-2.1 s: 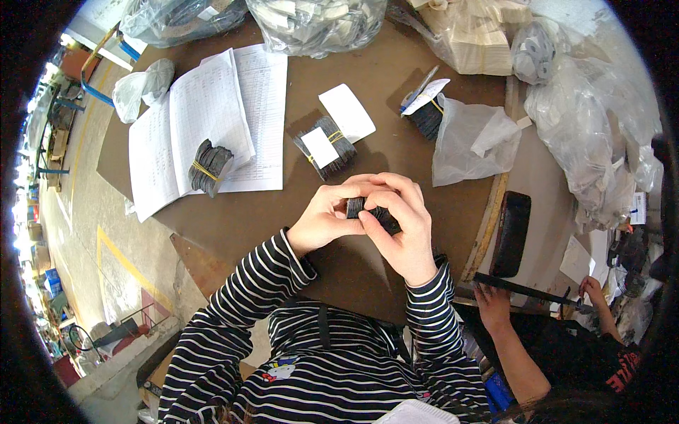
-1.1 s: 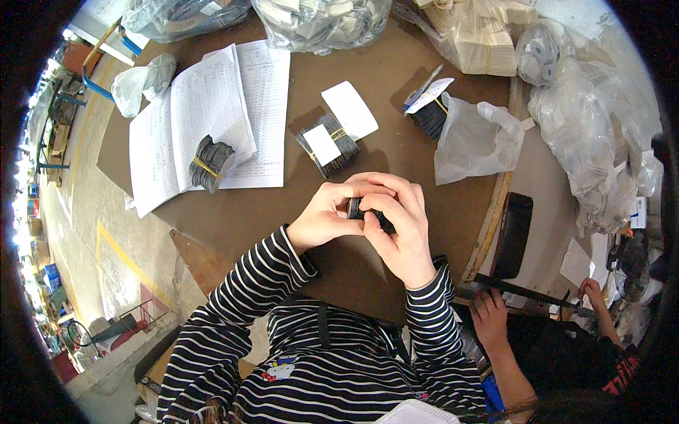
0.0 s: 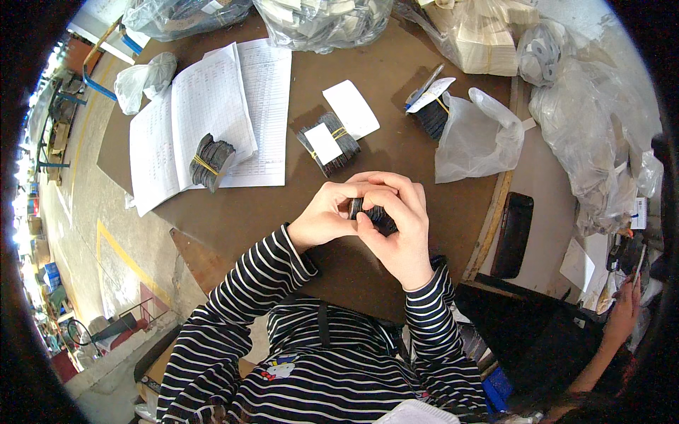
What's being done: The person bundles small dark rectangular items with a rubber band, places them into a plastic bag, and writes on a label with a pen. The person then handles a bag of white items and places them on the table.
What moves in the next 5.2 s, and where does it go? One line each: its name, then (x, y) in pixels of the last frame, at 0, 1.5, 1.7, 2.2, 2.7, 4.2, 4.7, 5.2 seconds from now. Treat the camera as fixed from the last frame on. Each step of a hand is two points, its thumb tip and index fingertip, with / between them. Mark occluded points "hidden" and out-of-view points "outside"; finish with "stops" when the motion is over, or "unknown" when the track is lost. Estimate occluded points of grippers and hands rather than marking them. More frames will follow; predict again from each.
rubber-banded bundle of black pieces: (372, 215) (203, 168) (195, 169) stops
dark gray bundle with small white label: (329, 144) (329, 144) (329, 144) (363, 162) (365, 170) (366, 177) stops
left hand: (370, 229)/(385, 201) (212, 146)/(189, 116) (319, 151)/(296, 111) (378, 181)/(379, 142) (379, 192)/(384, 161) (377, 195)/(372, 167) stops

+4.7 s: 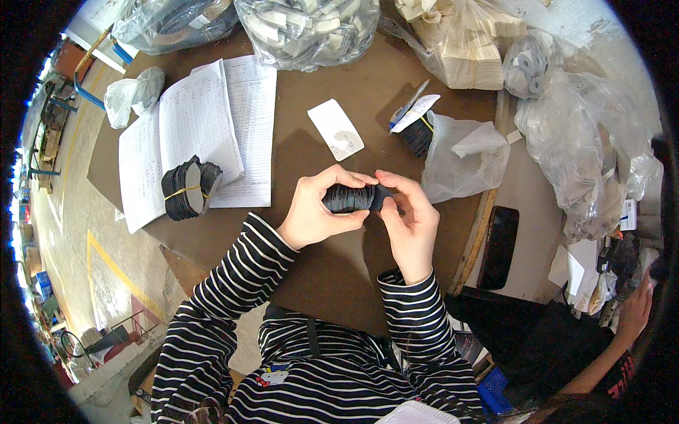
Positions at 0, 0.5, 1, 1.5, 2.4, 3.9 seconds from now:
right hand: (384, 195)/(381, 188) (384, 198)/(380, 189) (371, 199)/(379, 190) (374, 197)/(378, 188) (371, 199)/(372, 187) (366, 202)/(370, 190)

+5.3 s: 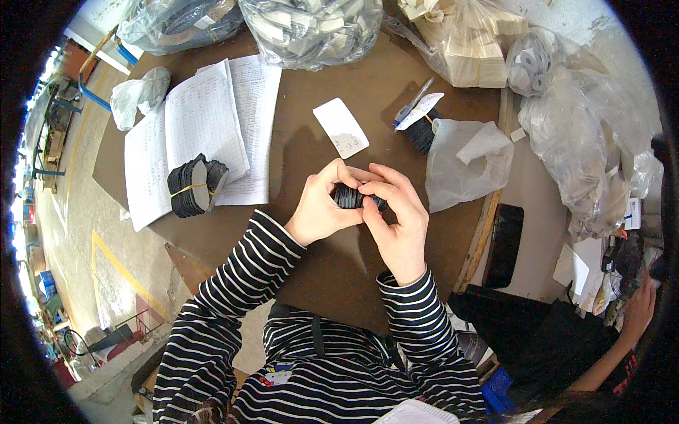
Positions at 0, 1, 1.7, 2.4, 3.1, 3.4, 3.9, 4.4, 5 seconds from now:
left hand: (373, 209)/(350, 185) (372, 210)/(349, 184) (371, 214)/(350, 187) (369, 216)/(346, 191) (370, 223)/(344, 199) (370, 219)/(343, 197) (369, 214)/(344, 195) stops
right hand: (372, 200)/(371, 190) (366, 201)/(371, 192) (369, 200)/(371, 195) (368, 204)/(366, 197) (365, 210)/(368, 202) (361, 208)/(366, 200) (361, 207)/(364, 198) (359, 210)/(357, 197) (357, 211)/(355, 197)

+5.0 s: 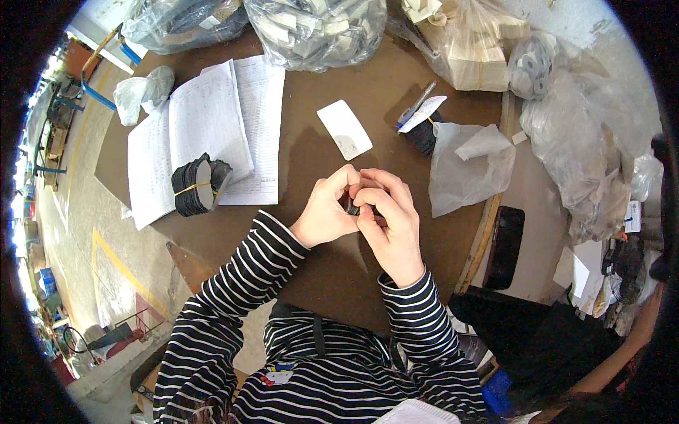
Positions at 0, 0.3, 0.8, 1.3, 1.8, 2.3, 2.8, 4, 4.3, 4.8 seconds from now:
dark gray bundle with small white label: (359, 207) (368, 197) (256, 143) stops
rubber-banded bundle of small dark pieces: (422, 132) (422, 132) (422, 135) (348, 183) (336, 194) (344, 182) (363, 177) (361, 169) (358, 172) (344, 171)
white handwritten tag with hole: (422, 113) (422, 113) (421, 114) (331, 173) (347, 196) (359, 194) (400, 177) (389, 155) stops
left hand: (370, 211)/(350, 195) (374, 206)/(356, 183) (260, 127)/(244, 115) (324, 157)/(356, 144) (333, 154)/(364, 165) (349, 167)/(375, 160) (363, 162)/(379, 155) (349, 175)/(362, 134) (361, 188)/(364, 138) (357, 197)/(351, 150)
right hand: (361, 212)/(358, 197) (366, 206)/(359, 183) (411, 145)/(443, 108) (343, 219)/(335, 161) (357, 190)/(368, 172) (384, 187)/(402, 196) (451, 165)/(470, 187) (347, 199)/(365, 135) (350, 194)/(374, 130) (363, 190)/(369, 149)

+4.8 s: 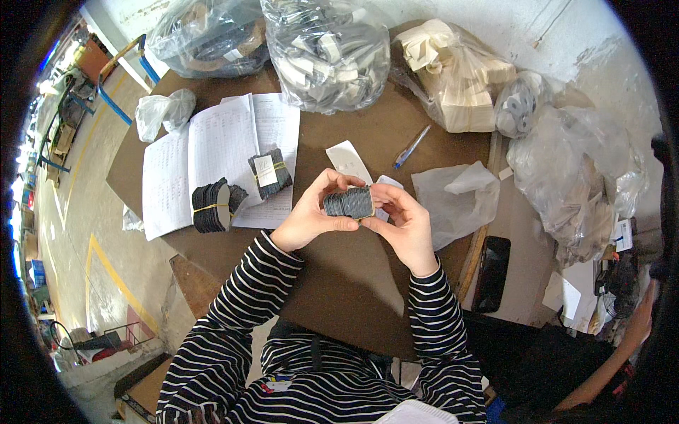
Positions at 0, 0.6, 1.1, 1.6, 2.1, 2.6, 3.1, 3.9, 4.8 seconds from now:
left hand: (358, 227)/(354, 186) (361, 226)/(360, 195) (360, 223)/(356, 202) (360, 222)/(353, 204) (358, 221)/(351, 202) (360, 223)/(353, 205) (358, 216)/(356, 199) (360, 222)/(355, 204) (361, 223)/(351, 206)
right hand: (363, 221)/(370, 185) (368, 212)/(367, 198) (371, 212)/(366, 204) (370, 214)/(367, 205) (372, 212)/(368, 208) (367, 213)/(369, 209) (375, 208)/(367, 197) (368, 211)/(370, 204) (370, 210)/(365, 204)

